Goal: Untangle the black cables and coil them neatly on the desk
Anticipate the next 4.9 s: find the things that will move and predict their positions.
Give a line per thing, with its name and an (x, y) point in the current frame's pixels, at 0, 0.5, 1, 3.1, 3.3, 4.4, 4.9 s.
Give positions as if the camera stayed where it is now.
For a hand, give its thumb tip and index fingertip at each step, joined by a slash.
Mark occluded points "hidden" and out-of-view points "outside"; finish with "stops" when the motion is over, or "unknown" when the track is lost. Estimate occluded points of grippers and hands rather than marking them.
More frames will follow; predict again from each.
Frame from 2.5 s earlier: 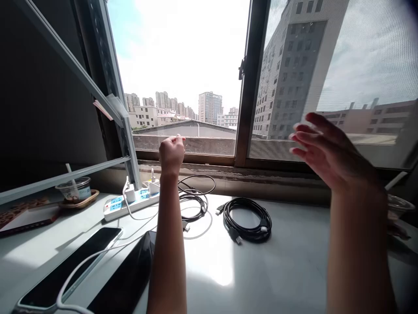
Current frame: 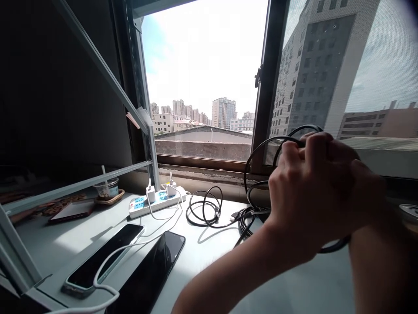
thick black HDMI cable: (281, 170) (323, 185) (359, 185) (325, 183) (318, 181) (294, 179) (282, 184)
left hand: (358, 170)/(335, 143) (385, 179)/(353, 119) (295, 194)/(286, 199) (236, 158)/(237, 163) (238, 142)/(234, 138) (306, 195)/(290, 154) (237, 157)/(225, 163)
right hand: (318, 148)/(310, 157) (331, 142)/(359, 145) outside outside/(407, 113) (414, 107)/(389, 114) (356, 110)/(342, 118) outside

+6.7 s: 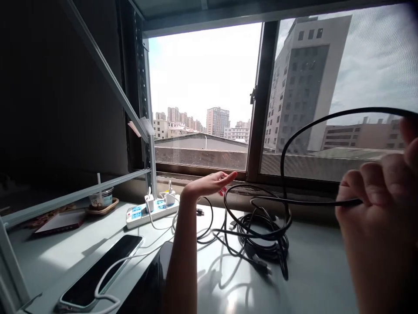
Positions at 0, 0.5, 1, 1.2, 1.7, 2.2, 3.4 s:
thick black HDMI cable: (284, 196) (293, 216) (287, 210) (282, 194) (265, 191) (257, 194) (409, 224)
left hand: (239, 175)/(234, 184) (274, 220)/(264, 203) (255, 179)/(246, 191) (247, 155)/(235, 172) (226, 123)/(252, 146) (250, 134)/(248, 140) (353, 243)/(342, 241)

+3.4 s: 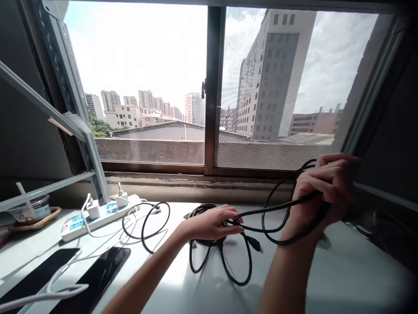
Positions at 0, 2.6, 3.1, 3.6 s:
thin loose black cable: (146, 222) (163, 219) (162, 222) (145, 216)
left hand: (245, 234)/(244, 231) (151, 210)/(149, 209) (153, 216)/(149, 218) (175, 179)/(184, 173)

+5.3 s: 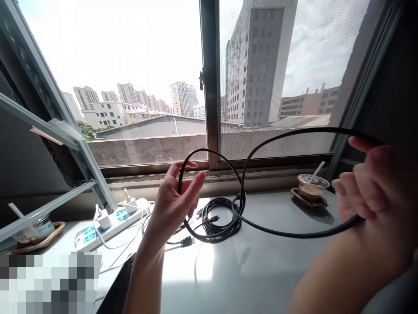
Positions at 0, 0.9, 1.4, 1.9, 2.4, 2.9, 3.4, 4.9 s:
thick black HDMI cable: (251, 188) (204, 210) (225, 208) (216, 188) (209, 165) (211, 186) (198, 194) (273, 240)
left hand: (205, 174)/(198, 170) (188, 177)/(188, 161) (231, 214)/(235, 172) (210, 177)/(204, 157) (136, 154)/(150, 154) (164, 159)/(178, 171) (147, 171)/(164, 165) (275, 246)/(278, 254)
right hand: (350, 150)/(334, 146) (223, 200)/(212, 210) (268, 157)/(242, 173) (236, 163)/(225, 182) (340, 146)/(337, 152) (256, 162)/(249, 158) (220, 180)/(224, 178) (318, 170)/(306, 158)

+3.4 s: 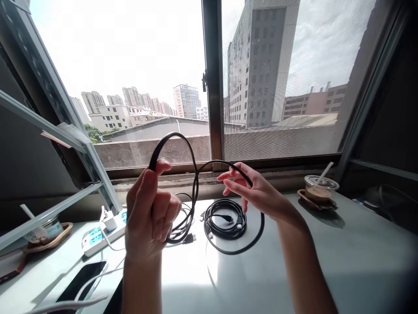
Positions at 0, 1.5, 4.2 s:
thick black HDMI cable: (202, 196) (282, 245) (255, 219)
left hand: (152, 173)/(169, 167) (284, 251)/(287, 259) (213, 179)/(208, 195)
right hand: (225, 181)/(229, 179) (329, 172)/(316, 158) (326, 153)/(318, 144)

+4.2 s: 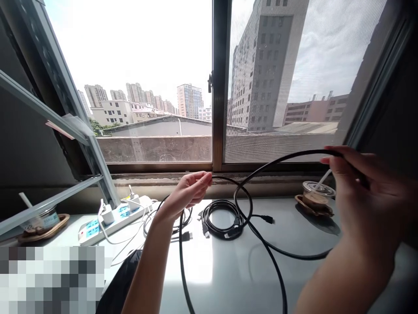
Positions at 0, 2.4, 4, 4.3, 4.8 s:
thick black HDMI cable: (255, 218) (271, 205) (253, 209) (246, 210) (223, 192)
left hand: (215, 178)/(209, 193) (199, 244)/(246, 201) (243, 206)/(246, 197) (212, 165)/(232, 173) (207, 180)/(215, 174)
right hand: (326, 159)/(319, 149) (352, 150)/(331, 147) (283, 167)/(280, 155) (255, 173)/(247, 166) (229, 184)/(231, 167)

